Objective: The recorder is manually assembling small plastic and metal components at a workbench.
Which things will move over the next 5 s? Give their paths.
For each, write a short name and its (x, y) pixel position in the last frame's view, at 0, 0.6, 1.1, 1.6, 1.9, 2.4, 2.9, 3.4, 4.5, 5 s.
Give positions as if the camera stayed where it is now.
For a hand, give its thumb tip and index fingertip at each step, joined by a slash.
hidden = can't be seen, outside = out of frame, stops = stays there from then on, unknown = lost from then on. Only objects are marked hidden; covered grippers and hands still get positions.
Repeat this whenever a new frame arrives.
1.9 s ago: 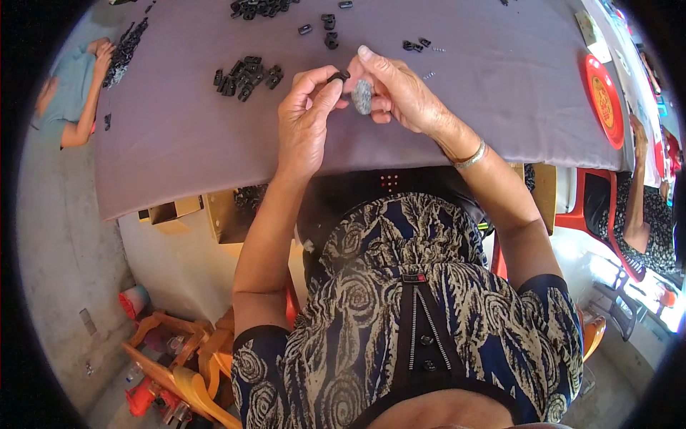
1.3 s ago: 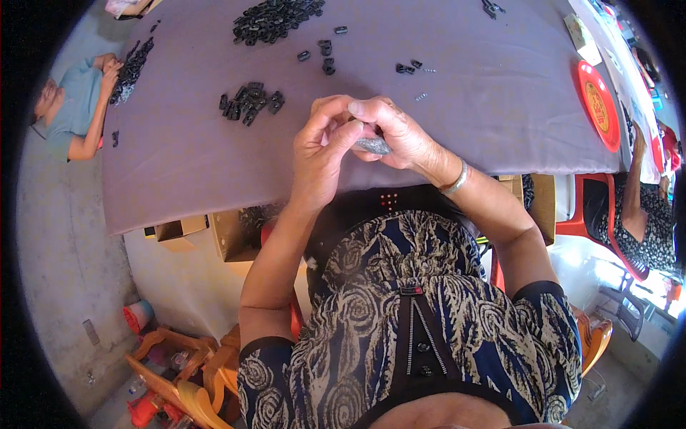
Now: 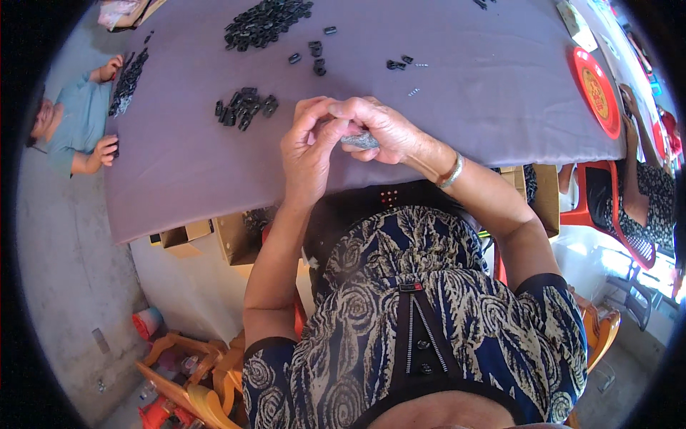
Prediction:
small tool with grey wrapped handle: (361, 139) (346, 155) (348, 149) (342, 125) (338, 111) (333, 90) (358, 93) hidden hidden (349, 102)
black plastic clip body: (319, 68) (319, 68) (319, 68) (319, 68) (317, 79) (314, 100) (336, 110) (340, 112) (346, 112) (329, 106)
small metal spring: (413, 91) (413, 91) (413, 91) (413, 91) (413, 91) (413, 91) (414, 90) (414, 89) (359, 105) hidden
left hand: (342, 122)/(339, 104) (300, 109)/(295, 99) (275, 113)/(266, 99) (294, 104)/(288, 95) (296, 104)/(289, 92) (314, 103)/(303, 90) (334, 113)/(336, 102) (340, 117)/(344, 102) (347, 118)/(351, 104) (329, 111)/(332, 98)
right hand: (337, 102)/(334, 123) (314, 124)/(336, 151) (319, 137)/(324, 143) (326, 67)/(333, 60) (323, 77)/(329, 67) (330, 97)/(326, 89) (348, 104)/(342, 101) (427, 87)/(418, 78) (365, 109)/(356, 101) (354, 121)/(339, 102)

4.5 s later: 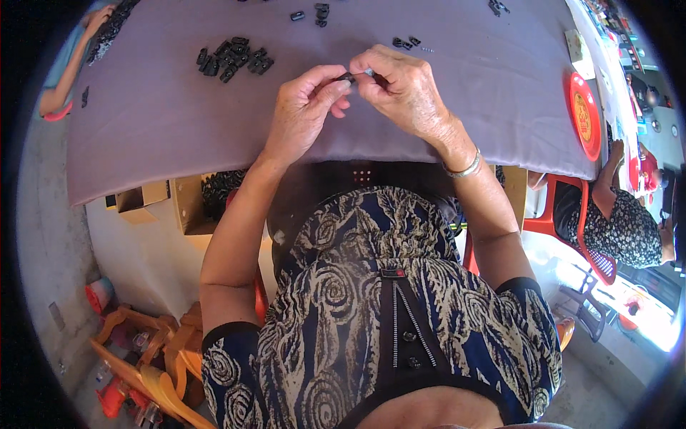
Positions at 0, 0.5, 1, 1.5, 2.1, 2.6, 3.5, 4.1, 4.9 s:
small tool with grey wrapped handle: hidden (350, 68) hidden hidden hidden (397, 48) (365, 83) (363, 87) (362, 90)
black plastic clip body: (344, 78) (328, 68) (333, 70) (327, 74) (319, 76) (314, 78) (342, 76) (345, 78) (347, 81)
small black plastic cap: (406, 45) (406, 45) hidden hidden hidden hidden (359, 73) (356, 75) (356, 80)
left hand: (343, 84)/(349, 72) (326, 74)/(330, 62) (331, 77)/(334, 65) (321, 80)/(325, 66) (312, 81)/(316, 69) (308, 83)/(311, 70) (342, 84)/(344, 72) (343, 85)/(349, 74) (346, 88)/(351, 76)
right hand: (366, 79)/(359, 68) (351, 89)/(340, 66) (411, 52)/(411, 44) (404, 53)/(406, 49) (405, 56)/(409, 56) (390, 50)/(392, 45) (372, 75)/(364, 72) (368, 75)/(359, 75) (366, 77)/(358, 78)

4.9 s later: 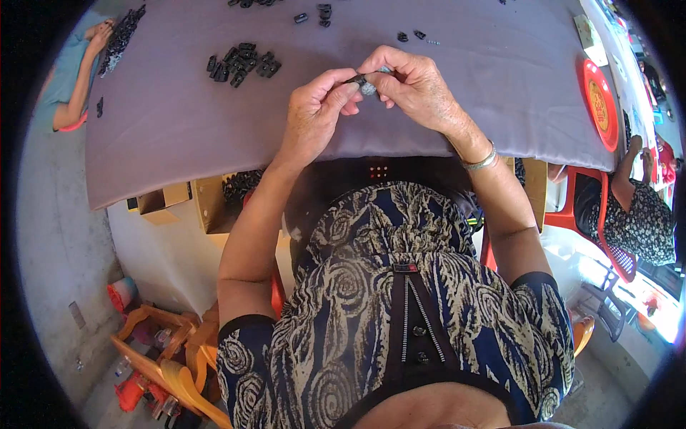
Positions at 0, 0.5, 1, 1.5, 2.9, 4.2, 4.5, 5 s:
small tool with grey wrapped handle: (369, 87) (365, 90) (364, 90) (384, 76) (390, 114) hidden hidden hidden
black plastic clip body: (353, 79) (352, 81) (352, 79) (355, 75) (330, 67) hidden hidden hidden
left hand: (353, 86)/(357, 74) (348, 87)/(353, 76) (348, 84)/(352, 74) (352, 80)/(356, 68) (336, 74)/(328, 61) (289, 69)/(291, 56) (281, 73)/(290, 53) (284, 72)/(293, 53)
right hand: (371, 74)/(363, 75) (366, 78)/(365, 82) (371, 75)/(368, 80) (387, 49)/(376, 66) (366, 83)/(385, 106) (357, 91)/(368, 85) stops

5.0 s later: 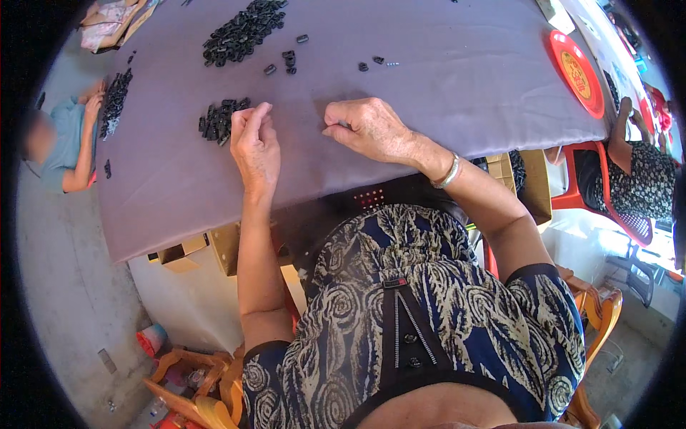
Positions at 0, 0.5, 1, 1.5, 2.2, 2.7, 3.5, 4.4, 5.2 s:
small tool with grey wrapped handle: hidden hidden hidden hidden hidden (276, 65) (377, 65) (364, 85) hidden
black plastic clip body: (269, 69) (269, 69) (269, 69) (269, 69) (271, 71) (268, 77) (306, 117) stops
small metal spring: (392, 63) (392, 63) hidden hidden hidden hidden hidden (340, 96) hidden
left hand: (265, 122)/(269, 105) (274, 119)/(273, 104) (286, 120)/(281, 109) (304, 122)/(301, 112) (310, 121)/(305, 112) (279, 108)/(282, 100) (303, 116)/(315, 110) (315, 120)/(324, 111) (309, 121)/(315, 113)
right hand: (329, 131)/(339, 125) (332, 131)/(341, 124) (371, 71)/(371, 63) (373, 72)/(360, 63) (281, 66)/(267, 61) (283, 78)/(265, 64) (381, 68)/(373, 58) (356, 94)/(353, 87) (325, 126)/(319, 118)

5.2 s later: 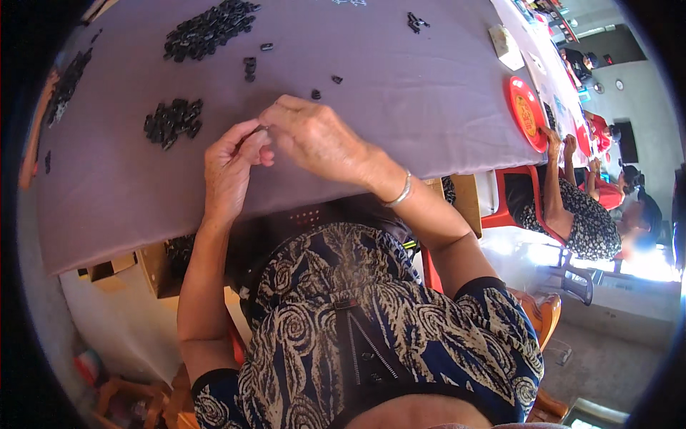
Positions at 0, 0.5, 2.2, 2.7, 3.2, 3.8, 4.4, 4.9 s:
small tool with grey wrapped handle: hidden hidden (319, 93) (310, 79) (300, 97) (287, 122) (291, 132) (278, 131)
small black plastic cap: (316, 94) (316, 94) (316, 94) (287, 103) (291, 108) (278, 118) (273, 122) (271, 123)
right hand: (279, 140)/(275, 131) (271, 156)/(264, 138) (312, 102)/(308, 92) (299, 106)/(297, 95) (305, 108)/(301, 100) (289, 112)/(286, 109) (285, 118)/(282, 117) (281, 124)/(280, 119)

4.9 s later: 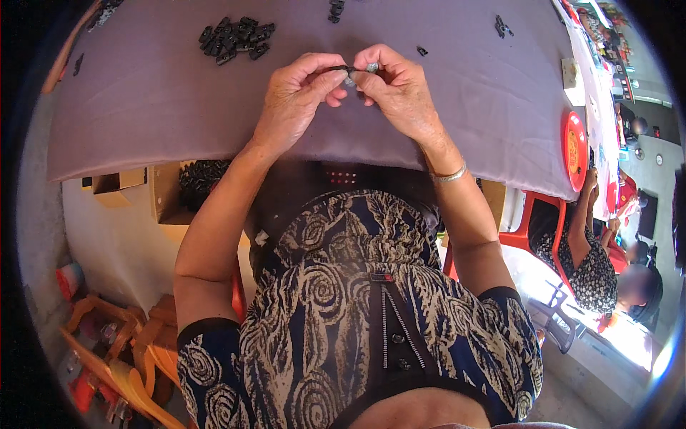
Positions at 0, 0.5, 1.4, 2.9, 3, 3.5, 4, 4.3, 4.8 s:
small tool with grey wrapped handle: (352, 80) (361, 81) (362, 87) hidden hidden hidden hidden hidden (368, 115)
left hand: (339, 73)/(346, 66) (341, 72)/(346, 65) (343, 77)/(352, 73) (340, 82)/(349, 80) (342, 84)/(350, 82) (338, 78)/(345, 71) (315, 82)/(318, 70) (310, 74)/(317, 65) (316, 73)/(331, 61)
right hand: (358, 74)/(357, 69) (368, 70)/(362, 65) (365, 72)/(359, 73) (362, 76)/(361, 81) (358, 81)/(362, 83) (337, 93)/(348, 81) (319, 99)/(333, 82) (340, 80)/(353, 68) (358, 67)/(347, 111)

